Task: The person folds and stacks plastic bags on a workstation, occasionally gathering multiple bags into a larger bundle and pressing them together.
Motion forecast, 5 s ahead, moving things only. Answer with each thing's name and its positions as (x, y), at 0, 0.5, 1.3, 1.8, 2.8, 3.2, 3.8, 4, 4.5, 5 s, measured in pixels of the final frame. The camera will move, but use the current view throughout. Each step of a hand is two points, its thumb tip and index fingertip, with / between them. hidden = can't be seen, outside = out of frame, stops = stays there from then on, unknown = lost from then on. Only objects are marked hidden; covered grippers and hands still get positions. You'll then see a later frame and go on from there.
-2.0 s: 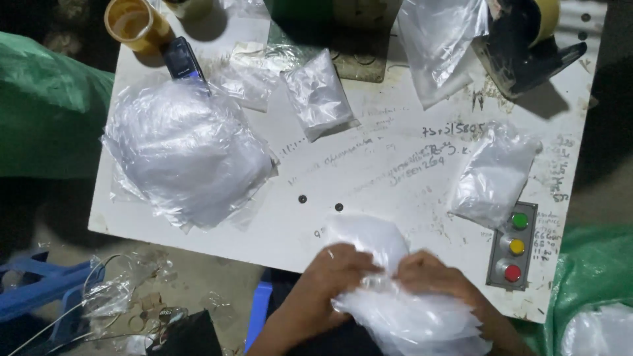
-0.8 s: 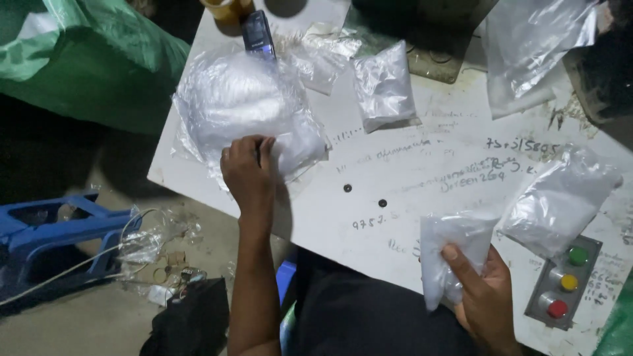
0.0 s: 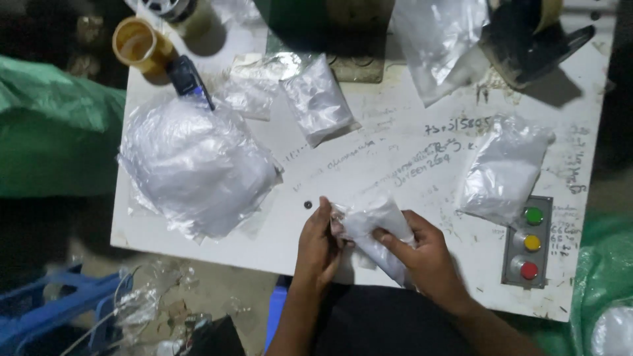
folded bundle of clear plastic bags: (378, 232) (401, 242) (418, 188) (404, 198) (385, 254) (386, 256) (384, 209) (382, 204) (399, 205) (415, 239)
single clear wrapper bag: (351, 232) (367, 211) (411, 188) (404, 195) (385, 254) (386, 256) (384, 209) (382, 204) (399, 205) (415, 239)
left hand: (331, 201)/(338, 219) (392, 217)/(384, 210) (387, 221)/(395, 204) (398, 214)/(403, 185) (383, 230)/(373, 225) (377, 230)/(370, 224) (387, 219)/(386, 228) (388, 220)/(385, 226) (423, 223)/(422, 228) (312, 116)/(282, 118)
right hand: (377, 235)/(378, 223) (392, 224)/(393, 199) (454, 191)/(442, 190) (425, 195)/(428, 186) (399, 240)/(394, 225) (391, 237)/(389, 224) (572, 4)/(562, 15) (598, 36)/(603, 57) (423, 212)/(428, 234) (420, 237)/(427, 245)

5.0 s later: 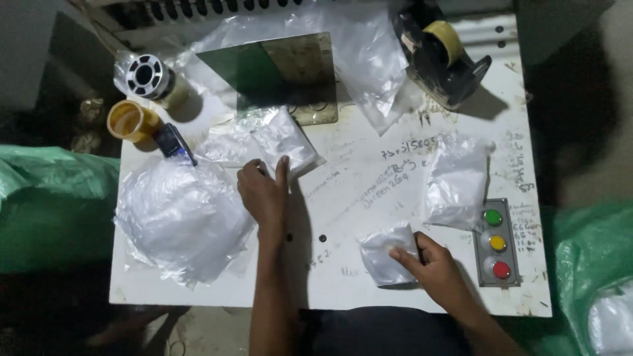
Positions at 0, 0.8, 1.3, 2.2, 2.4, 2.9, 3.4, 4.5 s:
folded bundle of clear plastic bags: (389, 255) (419, 235) hidden hidden hidden hidden hidden hidden
wrapped packet of plastic bags: (287, 143) (410, 222) hidden hidden hidden hidden hidden hidden
stack of clear plastic bags: (371, 64) (371, 64) (371, 64) (371, 64) (364, 59) (418, 102) (418, 174) (401, 286)
stack of clear plastic bags: (213, 59) (213, 59) (213, 59) (213, 59) (207, 47) (162, 62) (326, 201) (326, 201)
single clear wrapper bag: (389, 255) (419, 235) hidden hidden hidden hidden hidden hidden
left hand: (283, 158)/(258, 163) (415, 248)/(406, 228) (450, 167)/(446, 141) (176, 84)/(205, 102) (183, 42)/(199, 70) (182, 77)/(159, 85) (331, 189)/(279, 153) (369, 335)/(379, 293)
right hand: (392, 253)/(401, 260) (420, 245)/(420, 226) outside (413, 40)/(400, 56) (382, 50)/(378, 59) (427, 116)/(453, 100) (449, 163)/(437, 124) (398, 293)/(402, 257)

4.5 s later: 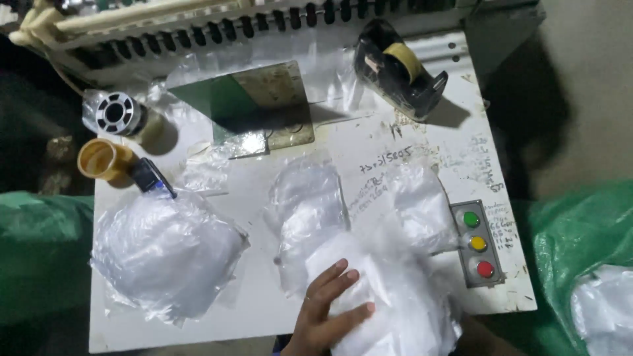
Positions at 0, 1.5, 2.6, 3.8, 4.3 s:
stack of clear plastic bags: (391, 297) (374, 251) (378, 263) (374, 282) (354, 286)
single clear wrapper bag: hidden hidden hidden (239, 273) (343, 295)
left hand: (364, 351)/(369, 306) (345, 291)/(312, 268) (187, 260)/(184, 263) (221, 257)/(219, 262) (315, 256)/(324, 270)
right hand: (389, 304)/(390, 267) (371, 271)/(376, 249) (370, 266)/(379, 237) (374, 283)/(380, 241) (365, 287)/(361, 266)

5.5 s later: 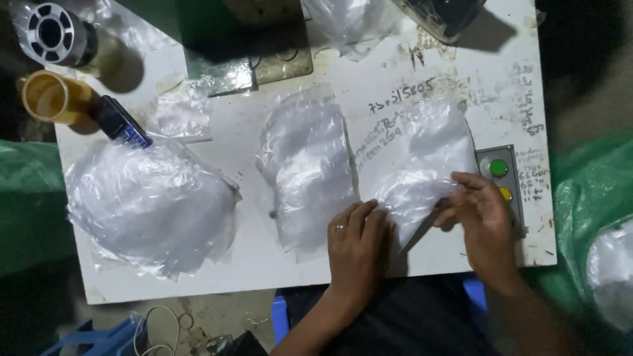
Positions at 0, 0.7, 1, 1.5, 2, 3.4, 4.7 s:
stack of clear plastic bags: (410, 206) (388, 210) (406, 245) (402, 237) (401, 242) (396, 179) hidden
single clear wrapper bag: (410, 206) (388, 205) (406, 245) (402, 237) (401, 242) (396, 179) hidden
left hand: (390, 221)/(383, 208) (371, 200)/(367, 179) (397, 226)/(386, 215) (387, 218)/(393, 209) (387, 220)/(383, 217) (407, 210)/(405, 211) (398, 317)/(385, 321)
right hand: (458, 192)/(449, 179) (390, 261)/(391, 242) (406, 246)/(418, 196) (409, 243)/(416, 208) (409, 239)/(404, 216) (500, 4)/(520, 20) (440, 195)/(443, 189)

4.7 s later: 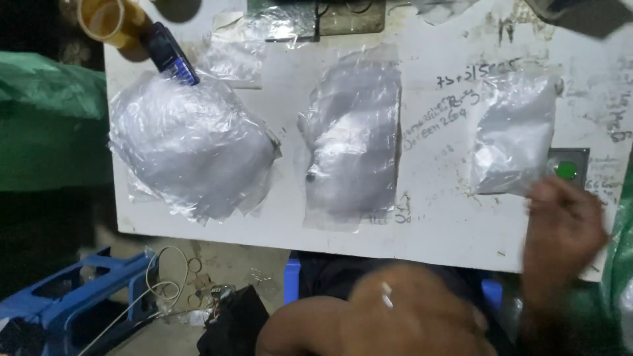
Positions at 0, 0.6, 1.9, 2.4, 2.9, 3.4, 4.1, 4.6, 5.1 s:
stack of clear plastic bags: (353, 138) (352, 134) (391, 207) (441, 179) (429, 184) (361, 213) (399, 185) (385, 205) (406, 175)
single clear wrapper bag: hidden hidden hidden (232, 168) (245, 184) (346, 226) (348, 187) (361, 188) (407, 175)
left hand: (446, 300)/(427, 301) (335, 148)/(288, 129) (376, 220)/(379, 211) (246, 179)/(240, 183) (251, 186)/(260, 189) (304, 196)/(306, 201) (350, 177)/(355, 194) (390, 192)/(380, 189) (398, 193)/(389, 180)
right hand: (503, 185)/(505, 179) (375, 134)/(411, 96) (391, 233)/(410, 186) (432, 203)/(444, 165) (416, 198)/(430, 171) (371, 226)/(364, 205) (395, 204)/(402, 183) (393, 195)/(395, 167) (442, 166)/(424, 157)

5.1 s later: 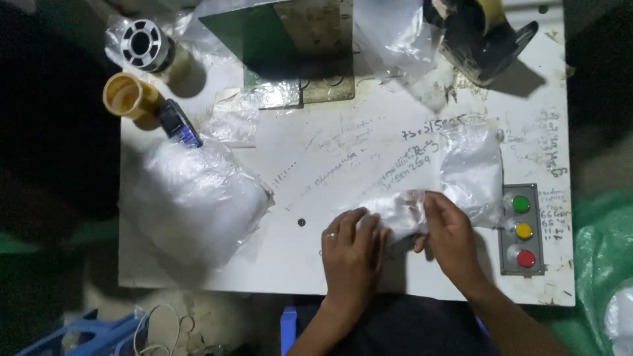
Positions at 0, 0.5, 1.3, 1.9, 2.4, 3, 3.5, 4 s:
stack of clear plastic bags: (394, 218) (380, 211) (385, 264) (388, 266) (364, 224) (381, 224) (445, 253) outside
single clear wrapper bag: (394, 218) (380, 206) (385, 264) (388, 266) (364, 224) (381, 224) (445, 253) outside
left hand: (386, 233)/(378, 222) (371, 216)/(371, 196) (377, 246)/(369, 235) (375, 240)/(369, 237) (368, 246)/(364, 254) (391, 245)/(386, 253) (436, 237)/(423, 238) (464, 175)/(459, 165)
right hand: (423, 209)/(408, 202) (389, 224)/(393, 191) (395, 255)/(390, 227) (388, 244)/(390, 231) (531, 26)/(547, 28) (519, 110)/(518, 123) (443, 239)/(441, 218) outside

